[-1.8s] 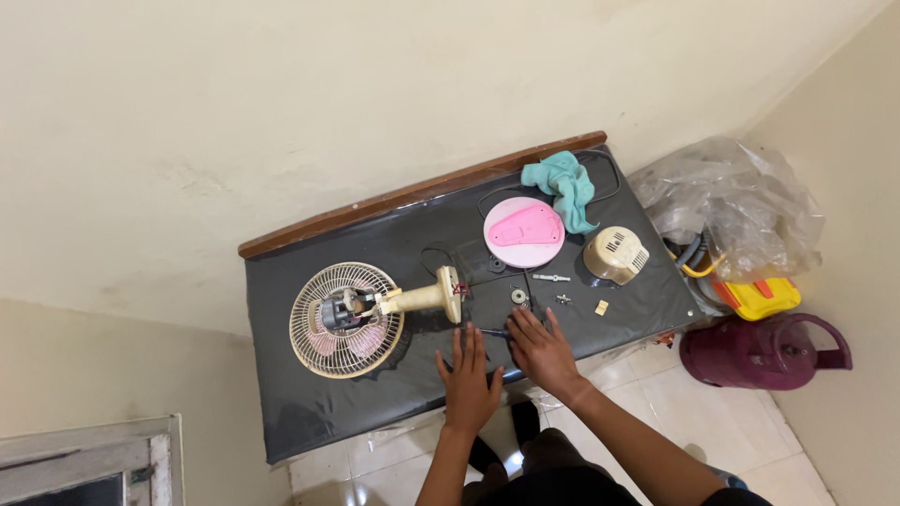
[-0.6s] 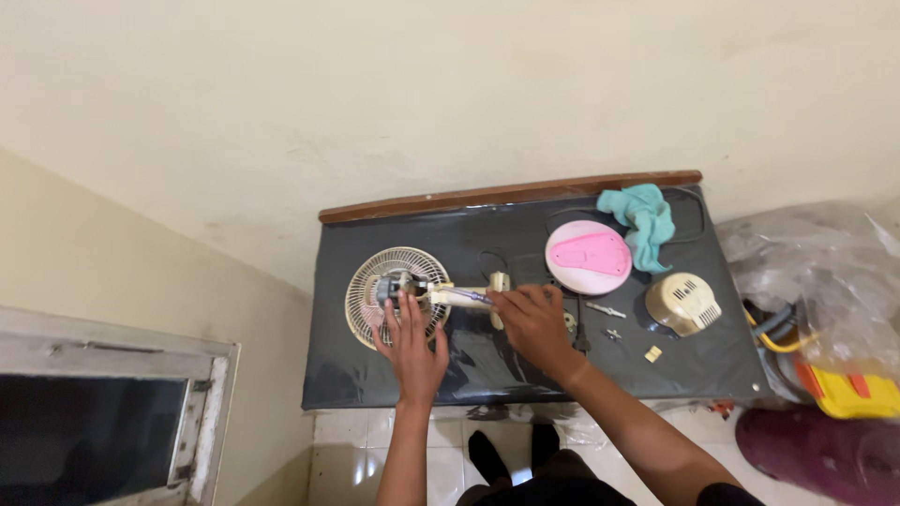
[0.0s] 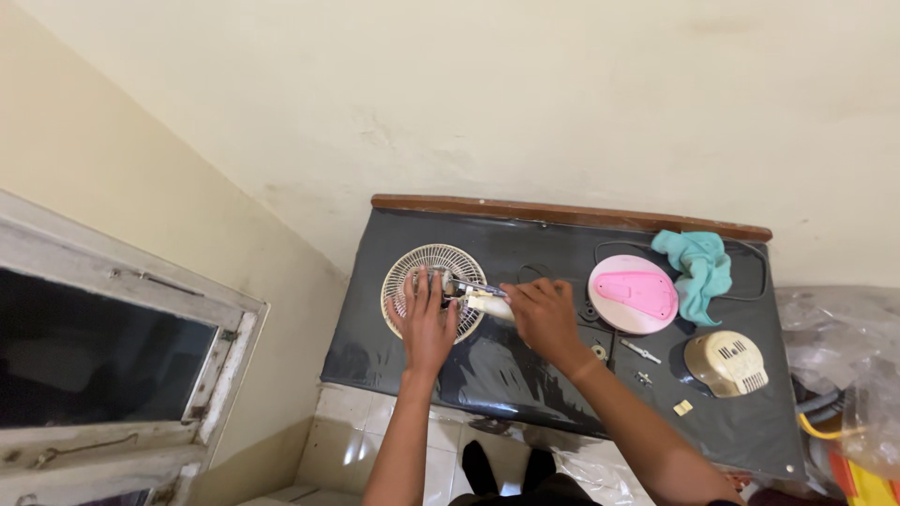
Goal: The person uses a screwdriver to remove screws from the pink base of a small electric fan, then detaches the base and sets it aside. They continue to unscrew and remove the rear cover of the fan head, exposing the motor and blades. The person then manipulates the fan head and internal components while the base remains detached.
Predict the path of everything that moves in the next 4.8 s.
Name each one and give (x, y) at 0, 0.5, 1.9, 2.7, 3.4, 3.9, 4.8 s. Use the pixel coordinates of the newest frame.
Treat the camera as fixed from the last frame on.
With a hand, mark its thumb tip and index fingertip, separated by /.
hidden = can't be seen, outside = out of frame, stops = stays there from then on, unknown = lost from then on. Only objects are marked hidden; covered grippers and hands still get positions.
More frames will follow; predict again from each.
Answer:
left hand: (455, 303)/(436, 274) (448, 289)/(439, 268) stops
right hand: (510, 303)/(503, 288) (506, 299)/(499, 283) (498, 298)/(494, 279) stops

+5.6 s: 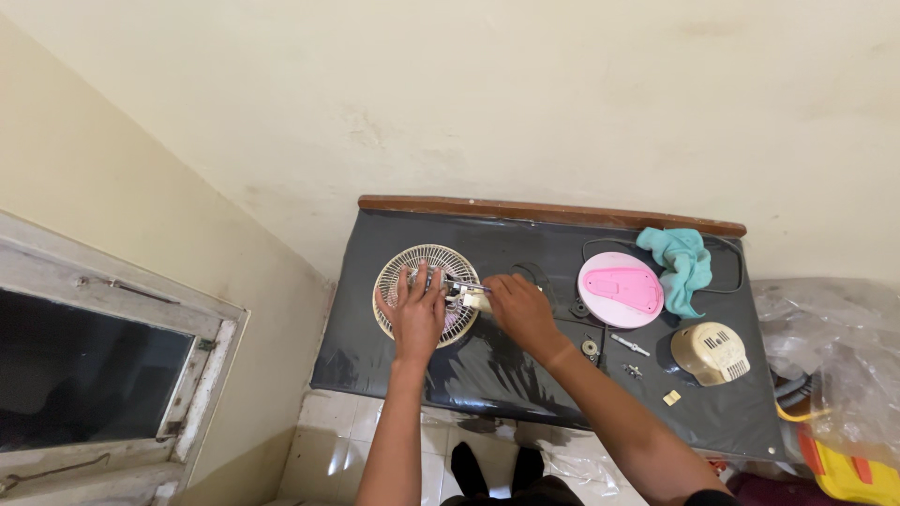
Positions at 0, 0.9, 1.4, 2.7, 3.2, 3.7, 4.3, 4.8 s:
right hand: (488, 294)/(486, 284) (488, 295)/(485, 287) (626, 486)/(608, 472) (490, 294)/(486, 283) (490, 300)/(486, 292) stops

